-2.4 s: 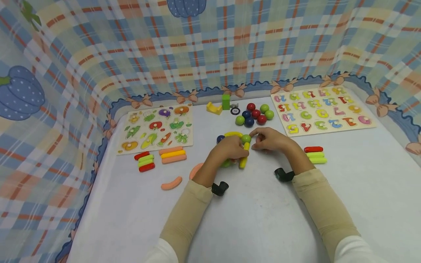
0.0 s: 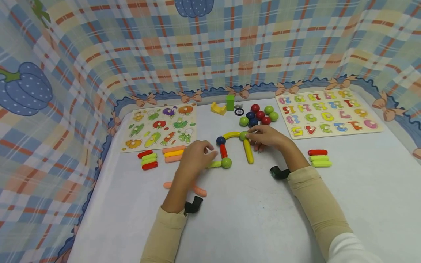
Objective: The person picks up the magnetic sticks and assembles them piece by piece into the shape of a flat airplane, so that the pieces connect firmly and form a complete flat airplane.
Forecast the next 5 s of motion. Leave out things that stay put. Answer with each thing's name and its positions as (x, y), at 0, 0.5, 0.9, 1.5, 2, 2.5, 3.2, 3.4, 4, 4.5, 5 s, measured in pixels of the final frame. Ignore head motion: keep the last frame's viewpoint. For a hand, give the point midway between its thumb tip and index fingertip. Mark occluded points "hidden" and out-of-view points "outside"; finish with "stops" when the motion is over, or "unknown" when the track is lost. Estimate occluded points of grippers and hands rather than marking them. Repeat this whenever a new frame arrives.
red ball: (266, 121) (266, 121) (266, 121) (266, 120) (266, 162) (252, 166) stops
short red stick: (150, 166) (152, 165) (152, 169) (151, 168) (151, 168) (151, 168) (234, 156) (240, 160) (241, 165) stops
left hand: (216, 152) (160, 169) (158, 170) (157, 170) (157, 170) (157, 169) (236, 159) (242, 160) (242, 164) (245, 166) (248, 167)
right hand: (248, 135) (249, 135) (250, 135) (264, 121) (264, 159) (251, 164) (253, 168) (253, 169) (250, 168) (250, 153) (250, 153)

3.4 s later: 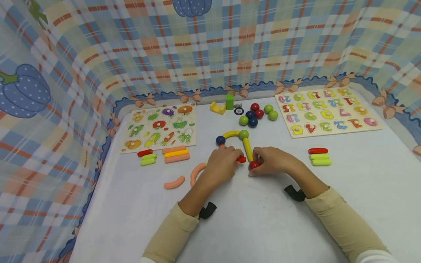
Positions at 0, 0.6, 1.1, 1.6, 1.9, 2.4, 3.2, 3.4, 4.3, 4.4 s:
left hand: (241, 160) (242, 163) (245, 166) (248, 167) (248, 167) (248, 164) (246, 168) (237, 157) (226, 142) (226, 142)
right hand: (253, 168) (250, 167) (250, 153) (250, 153) (250, 152) (249, 152) (254, 153) (261, 163) (257, 163) (257, 163)

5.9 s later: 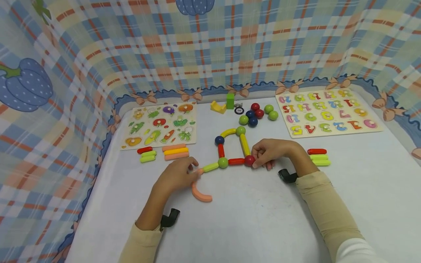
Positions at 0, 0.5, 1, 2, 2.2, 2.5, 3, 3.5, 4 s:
short lime stick: (148, 159) (148, 159) (148, 159) (143, 166) (144, 166) (144, 166) (144, 166) (144, 166) (145, 170)
dark blue ball: (253, 121) (253, 121) (253, 121) (253, 121) (252, 122) (253, 124) (261, 132) (261, 139) (260, 138)
left hand: (200, 169) (177, 182) (167, 174) (151, 165) (165, 168) (202, 196) (206, 199) (185, 184) (152, 171)
right hand: (256, 163) (257, 163) (256, 162) (258, 128) (254, 122) (253, 124) (262, 133) (263, 140) (262, 140)

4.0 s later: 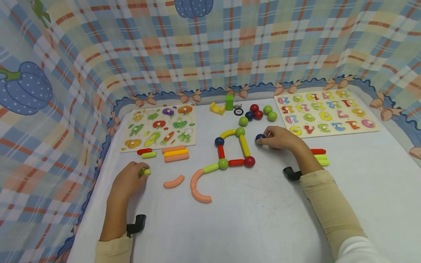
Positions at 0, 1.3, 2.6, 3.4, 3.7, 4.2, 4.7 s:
short lime stick: (145, 172) (216, 197) (217, 196) (216, 200) (217, 196) stops
dark blue ball: (260, 139) (260, 138) (232, 195) (231, 198) (231, 193) stops
short lime stick: (149, 155) (149, 155) (149, 155) (149, 155) (149, 155) (151, 156) (158, 160)
left hand: (152, 172) (211, 199) (213, 198) (213, 202) (184, 171) (154, 160) (161, 162)
right hand: (262, 140) (261, 140) (232, 197) (230, 200) (243, 185) (267, 156) (267, 155)

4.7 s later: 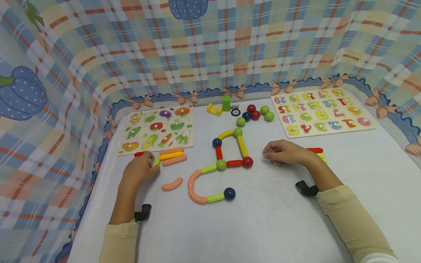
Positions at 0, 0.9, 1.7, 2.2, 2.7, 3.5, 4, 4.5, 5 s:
short lime stick: (156, 162) (163, 166) (229, 210) (236, 212) (234, 213) (231, 208) stops
green ball: (269, 116) (269, 116) (269, 116) (269, 116) (269, 116) (269, 116) (259, 162) (243, 236) (237, 227)
left hand: (159, 165) (171, 166) (234, 210) (240, 213) (239, 214) (233, 206) stops
right hand: (264, 155) (264, 155) (265, 155) (265, 155) (265, 155) (268, 118) (275, 177) (242, 239) (237, 229)

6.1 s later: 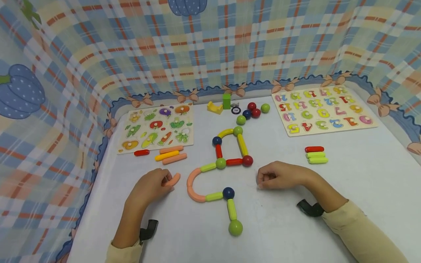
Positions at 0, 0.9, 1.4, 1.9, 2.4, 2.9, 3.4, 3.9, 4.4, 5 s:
curved pink stick: (172, 181) (257, 221) (254, 227) (251, 229) (253, 225) (254, 222) stops
green ball: (241, 121) (241, 121) (241, 121) (241, 121) (241, 121) (241, 121) (242, 120) (271, 154) (262, 195) (261, 209)
left hand: (175, 185) (254, 223) (253, 230) (245, 233) (251, 232) (253, 228) (254, 227) (253, 227) (253, 225) (256, 220)
right hand: (261, 186) (260, 182) (259, 182) (259, 182) (260, 179) (249, 130) (244, 123) (265, 158) (259, 201) (257, 218)

